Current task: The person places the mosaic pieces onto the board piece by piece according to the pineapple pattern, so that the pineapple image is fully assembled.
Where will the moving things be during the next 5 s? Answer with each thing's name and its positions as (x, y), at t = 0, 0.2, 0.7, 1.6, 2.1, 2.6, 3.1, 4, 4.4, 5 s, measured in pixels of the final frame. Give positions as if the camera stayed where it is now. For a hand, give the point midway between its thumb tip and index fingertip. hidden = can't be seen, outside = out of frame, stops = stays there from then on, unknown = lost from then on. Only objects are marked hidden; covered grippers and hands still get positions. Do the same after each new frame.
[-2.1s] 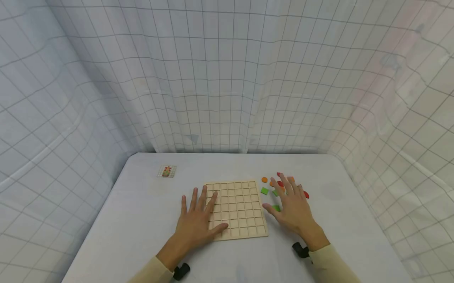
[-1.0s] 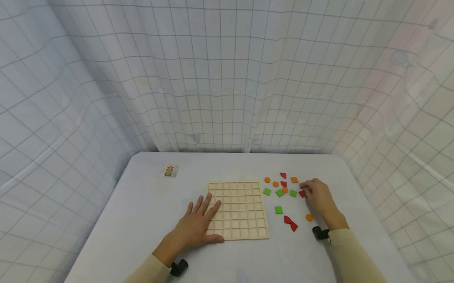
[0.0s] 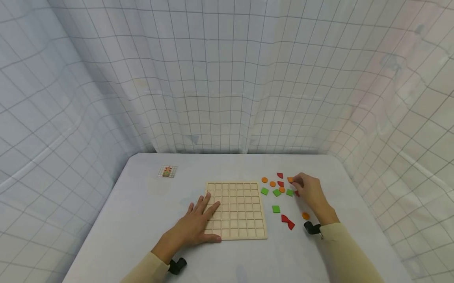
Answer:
red triangle tile: (292, 183) (286, 183) (268, 184) (239, 190) (233, 191) stops
right hand: (285, 182) (278, 182) (260, 183) (232, 188) (226, 189) (225, 192) (227, 195) (259, 182) (279, 179) (282, 182)

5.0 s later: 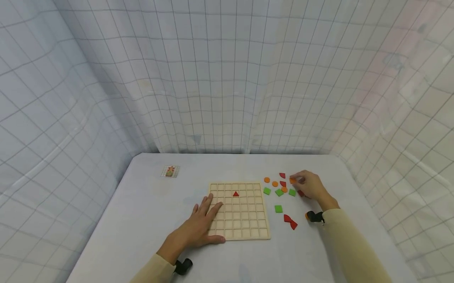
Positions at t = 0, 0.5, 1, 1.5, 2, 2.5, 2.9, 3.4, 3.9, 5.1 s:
orange square tile: (293, 181) (292, 182) (293, 182) (292, 181) (287, 179) (277, 183) (266, 185) (253, 188) (243, 194) (236, 200)
right hand: (284, 182) (284, 183) (285, 182) (283, 180) (277, 180) (267, 183) (257, 184) (245, 187) (235, 193) (229, 197)

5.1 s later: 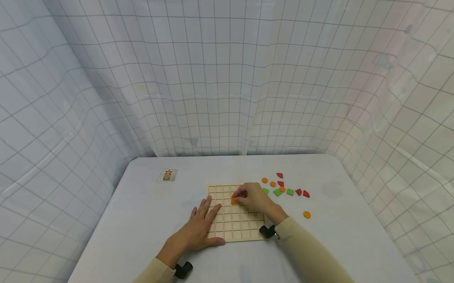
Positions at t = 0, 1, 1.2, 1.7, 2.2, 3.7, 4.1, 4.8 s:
right hand: (227, 199) (228, 202) (228, 202) (238, 197) (256, 184) (272, 177) (273, 176) (265, 177)

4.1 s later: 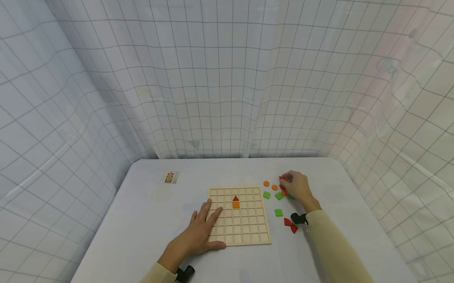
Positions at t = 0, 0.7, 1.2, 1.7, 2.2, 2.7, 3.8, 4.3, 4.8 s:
red quarter-circle tile: (282, 178) (274, 177) (266, 184) (258, 193) (250, 201) (243, 204) stops
right hand: (274, 179) (266, 180) (257, 186) (248, 194) (239, 203) (236, 206) (238, 201) (254, 190) (270, 186)

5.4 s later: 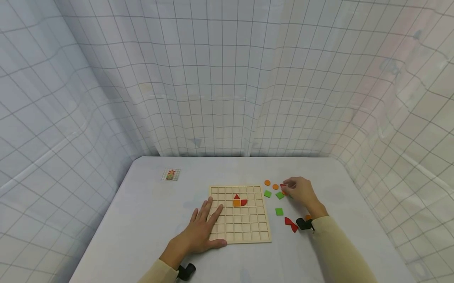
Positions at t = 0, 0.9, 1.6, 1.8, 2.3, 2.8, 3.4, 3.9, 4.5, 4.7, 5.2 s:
red quarter-circle tile: (282, 186) (282, 185) (280, 180) (276, 180) (256, 188) (235, 199) (229, 204) stops
right hand: (275, 187) (273, 185) (272, 182) (267, 182) (245, 189) (228, 202) (221, 207) (221, 205) (222, 204) (225, 202) (243, 200)

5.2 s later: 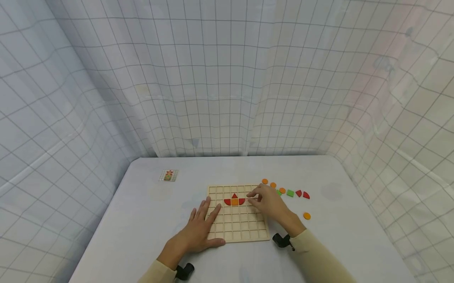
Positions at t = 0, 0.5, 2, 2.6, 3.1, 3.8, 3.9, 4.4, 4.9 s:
orange round tile: (282, 190) (282, 190) (282, 190) (283, 191) (284, 190) (273, 193) (270, 194) (253, 204) (241, 210)
right hand: (241, 199) (265, 206) (274, 191) (273, 192) (275, 191) (264, 194) (261, 195) (245, 204) (232, 212)

